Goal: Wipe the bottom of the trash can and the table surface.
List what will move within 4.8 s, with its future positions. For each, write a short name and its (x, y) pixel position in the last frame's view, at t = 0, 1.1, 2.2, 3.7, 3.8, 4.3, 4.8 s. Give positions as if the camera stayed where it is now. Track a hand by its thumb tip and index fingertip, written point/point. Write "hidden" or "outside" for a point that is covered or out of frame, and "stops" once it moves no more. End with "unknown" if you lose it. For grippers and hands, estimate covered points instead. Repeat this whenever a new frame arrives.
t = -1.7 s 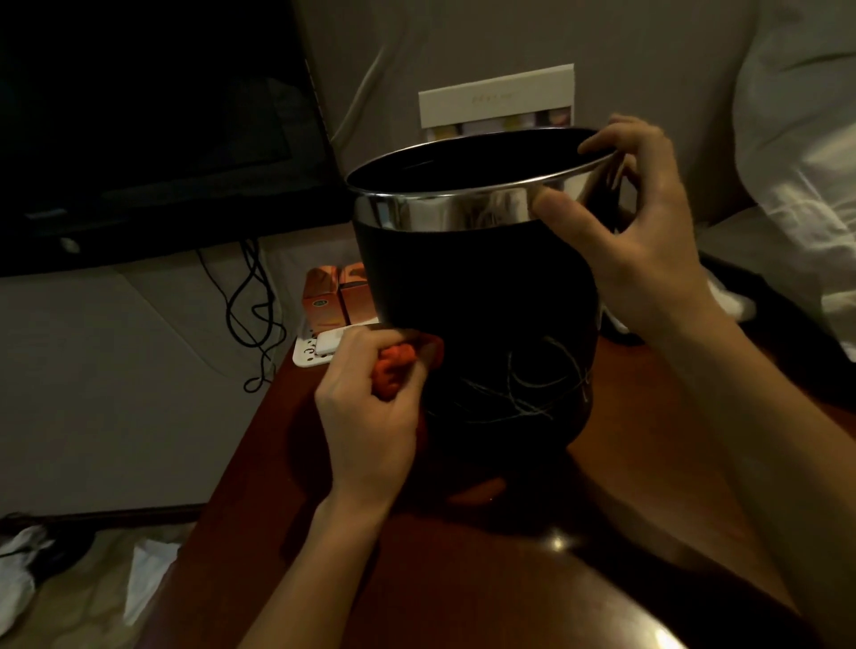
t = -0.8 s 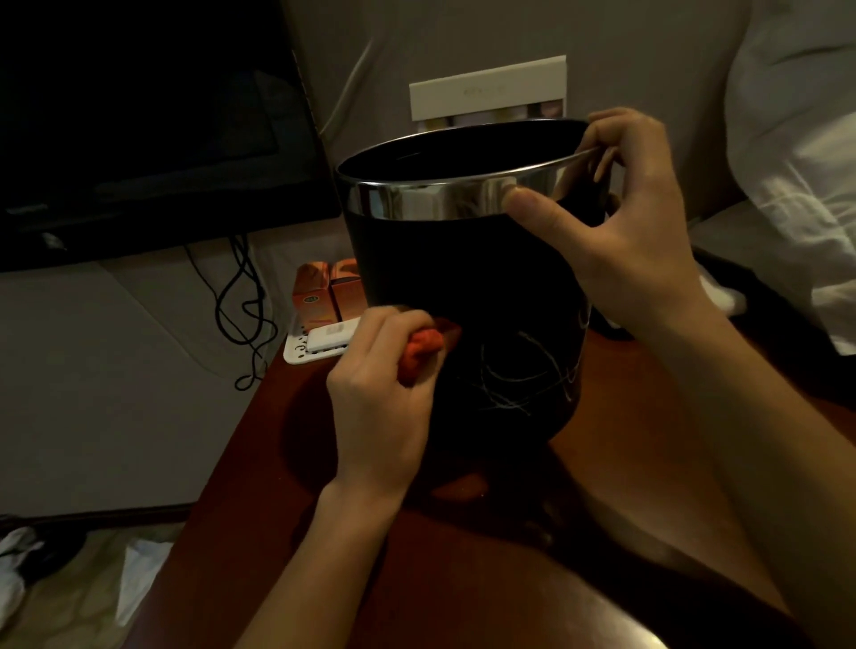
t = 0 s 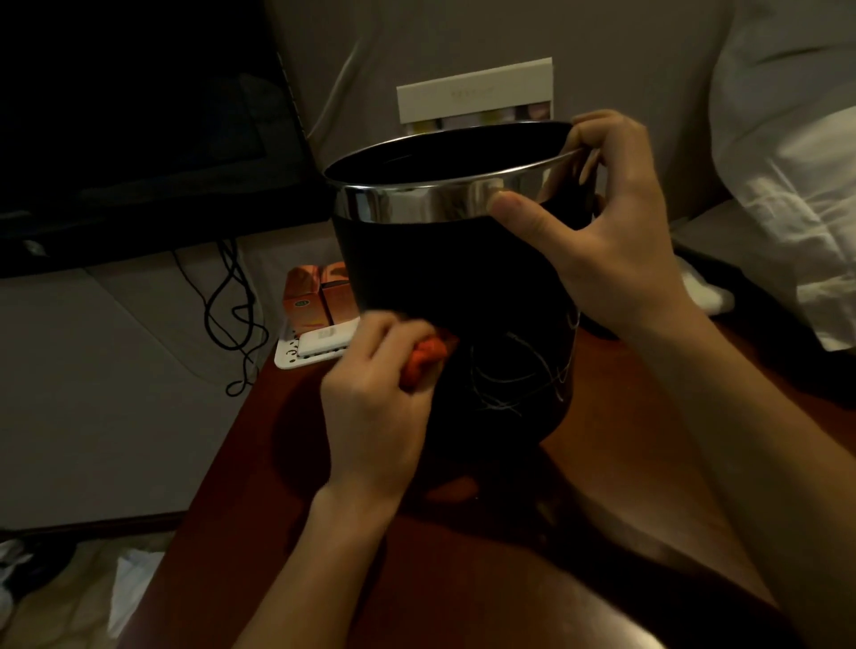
red cloth: (423, 359) (368, 374) (407, 375) (363, 394) (370, 397) (361, 395) (388, 396)
left hand: (445, 341)/(429, 330) (400, 357)/(382, 342) (418, 366)/(406, 351) (386, 381)/(373, 371) (393, 385)/(380, 369) (382, 388)/(375, 363) (406, 387)/(401, 366)
right hand: (502, 188)/(560, 156) (518, 199)/(570, 133) (486, 207)/(554, 152) (501, 204)/(548, 149) (498, 205)/(551, 151) (505, 200)/(550, 165) (501, 199)/(551, 166)

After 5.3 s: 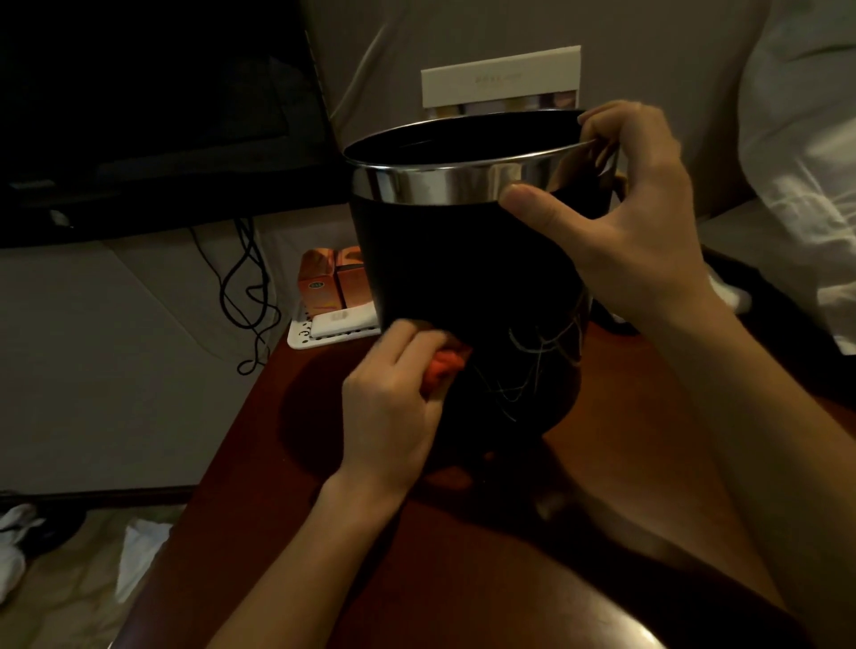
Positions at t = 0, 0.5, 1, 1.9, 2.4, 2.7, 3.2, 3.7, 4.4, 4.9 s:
black trash can with silver rim: (476, 273) (481, 272) (479, 272) (489, 274) (490, 271) (489, 269) (491, 269) (490, 269) (497, 272) (497, 270)
red cloth: (441, 367) (439, 347) (429, 393) (455, 388) (444, 377) (459, 370) (466, 383) (434, 372) (321, 330) (441, 332)
left hand: (461, 357)/(451, 338) (457, 338)/(447, 317) (449, 383)/(443, 361) (470, 384)/(461, 355) (472, 368)/(459, 348) (484, 359)/(470, 341) (489, 369)/(475, 355) (461, 358)/(451, 342) (350, 303)/(342, 295) (460, 326)/(442, 293)
right hand: (519, 184)/(575, 153) (516, 188)/(570, 155) (551, 166)/(585, 126) (560, 146)/(597, 150) (551, 152)/(596, 147) (549, 151)/(593, 153) (540, 153)/(587, 149) (543, 148)/(575, 155) (572, 137)/(598, 137) (574, 136)/(598, 144)

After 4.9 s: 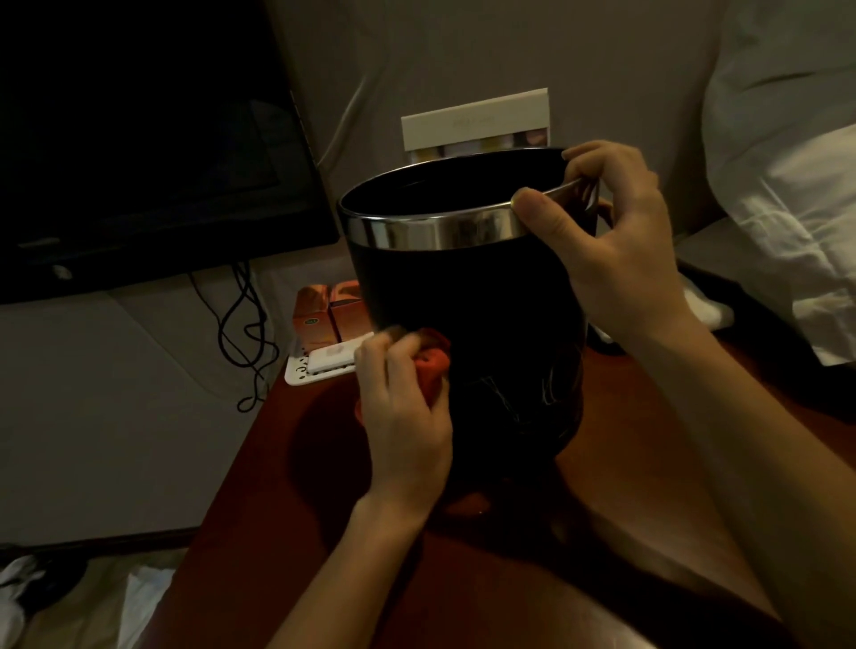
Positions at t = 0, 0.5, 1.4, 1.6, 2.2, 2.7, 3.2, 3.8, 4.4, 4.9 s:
red cloth: (427, 368) (458, 382) (395, 384) (404, 399) (421, 384) (435, 406) (450, 397) (456, 419) (438, 398) (395, 403)
left hand: (445, 362)/(426, 331) (470, 364)/(459, 338) (424, 371)/(417, 358) (431, 383)/(424, 373) (439, 383)/(434, 372) (469, 400)/(441, 370) (473, 388)/(456, 353) (467, 411)/(463, 386) (452, 384)/(440, 366) (426, 391)/(414, 379)
right hand: (533, 187)/(560, 188) (524, 195)/(552, 190) (522, 197)/(550, 188) (520, 196)/(550, 192) (519, 194)/(550, 188) (519, 200)/(547, 192) (516, 198)/(547, 191) (519, 197)/(547, 190) (485, 207)/(532, 206) (545, 220)/(571, 158)

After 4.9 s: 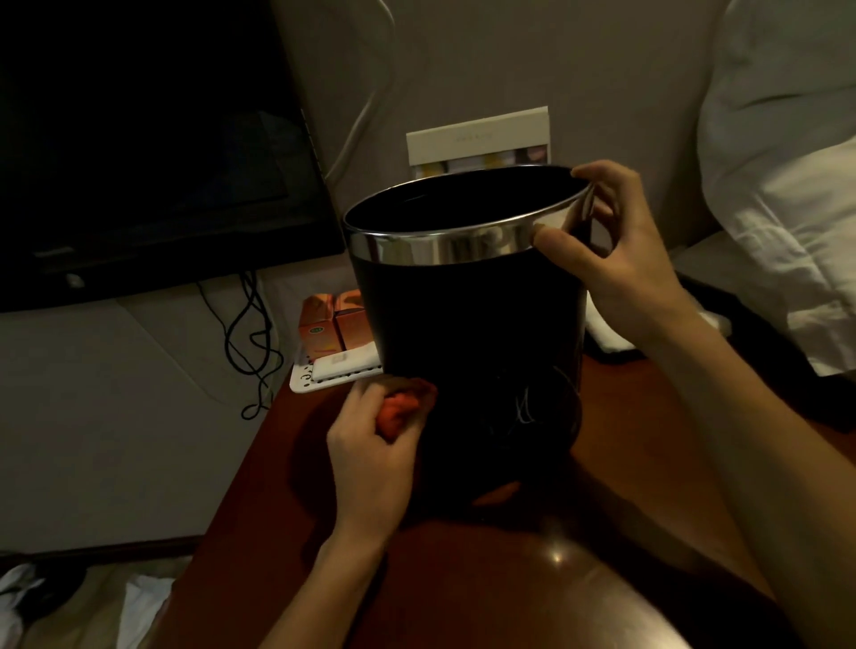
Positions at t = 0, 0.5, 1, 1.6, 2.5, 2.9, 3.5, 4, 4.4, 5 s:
red cloth: (400, 409) (408, 357) (414, 309) (454, 329) (410, 417) (468, 437) (427, 364) (469, 396) (463, 433) (410, 405)
left hand: (430, 398)/(418, 386) (430, 352)/(418, 333) (442, 294)/(423, 277) (466, 315)/(452, 293) (425, 411)/(422, 397) (467, 431)/(475, 407) (453, 349)/(433, 329) (478, 377)/(472, 363) (493, 416)/(489, 407) (437, 391)/(425, 375)
right hand: (545, 234)/(570, 176) (517, 244)/(561, 204) (508, 240)/(558, 202) (504, 241)/(555, 204) (508, 238)/(543, 205) (508, 232)/(545, 204) (501, 236)/(526, 204) (514, 225)/(523, 208) (515, 224)/(524, 205) (494, 241)/(524, 217)

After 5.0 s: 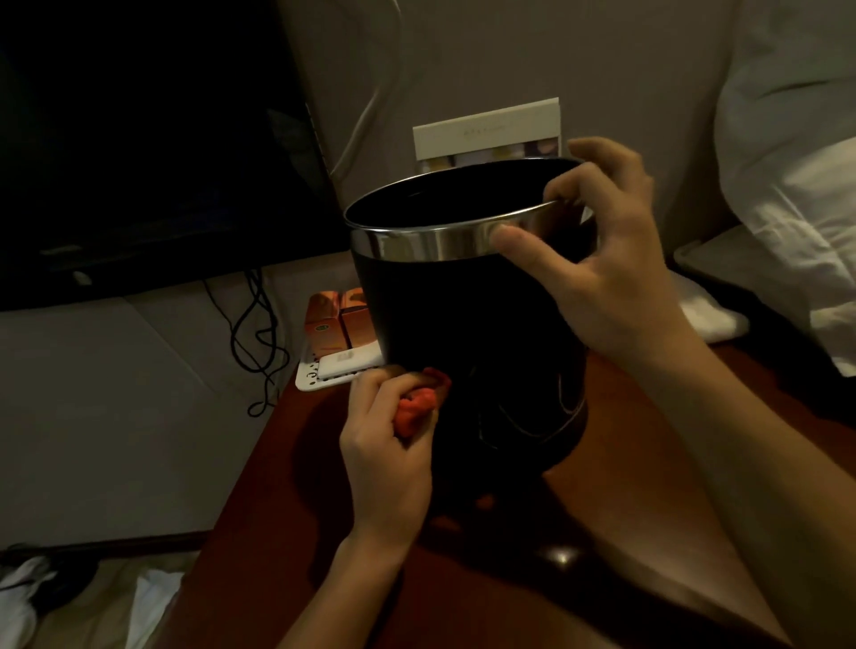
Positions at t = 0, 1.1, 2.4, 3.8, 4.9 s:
red cloth: (416, 405) (444, 392) (406, 400) (464, 349) (445, 418)
left hand: (444, 391)/(432, 375) (467, 383)/(456, 356) (432, 384)/(419, 365) (478, 331)/(463, 312) (465, 408)/(456, 382)
right hand: (504, 236)/(536, 210) (541, 208)/(561, 190) (556, 205)/(563, 172) (533, 211)/(546, 206) (529, 220)/(554, 203)

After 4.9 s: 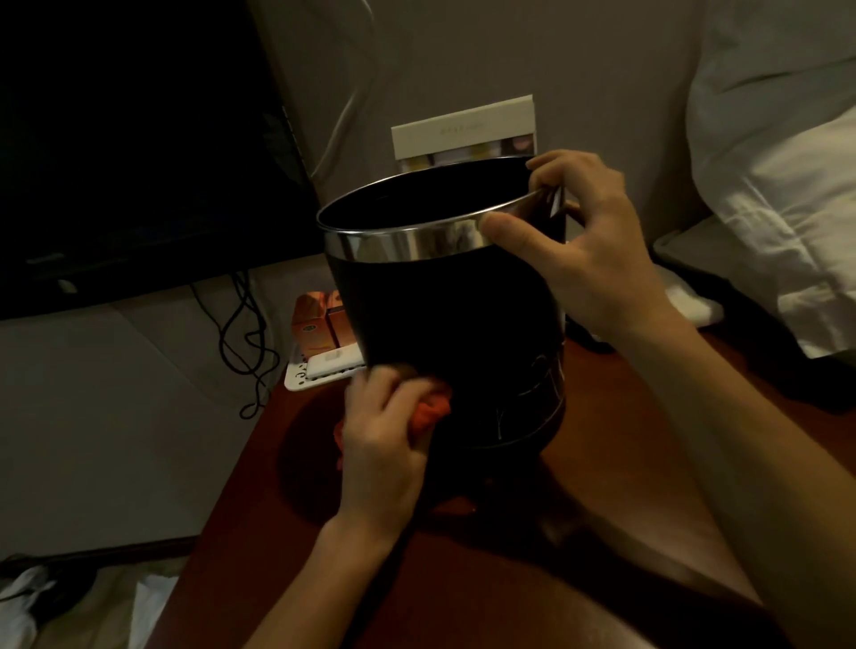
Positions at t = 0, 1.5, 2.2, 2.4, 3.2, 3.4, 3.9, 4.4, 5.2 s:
black trash can with silver rim: (449, 310) (452, 311) (453, 306) (454, 305) (491, 309) stops
red cloth: (424, 411) (452, 436) (436, 438) (410, 399) (447, 373) (474, 441) (465, 419) (458, 413) (482, 398)
left hand: (443, 400)/(434, 376) (460, 420)/(459, 406) (435, 434)/(444, 411) (426, 383)/(413, 366) (467, 361)/(460, 343) (482, 427)/(480, 412) (493, 406)/(481, 389) (495, 394)/(476, 383) (518, 369)/(499, 356)
right hand: (492, 217)/(520, 199) (500, 207)/(518, 197) (518, 216)/(542, 161) (520, 216)/(546, 166) (546, 195)/(571, 199) (543, 194)/(575, 210) (531, 197)/(572, 215) stops

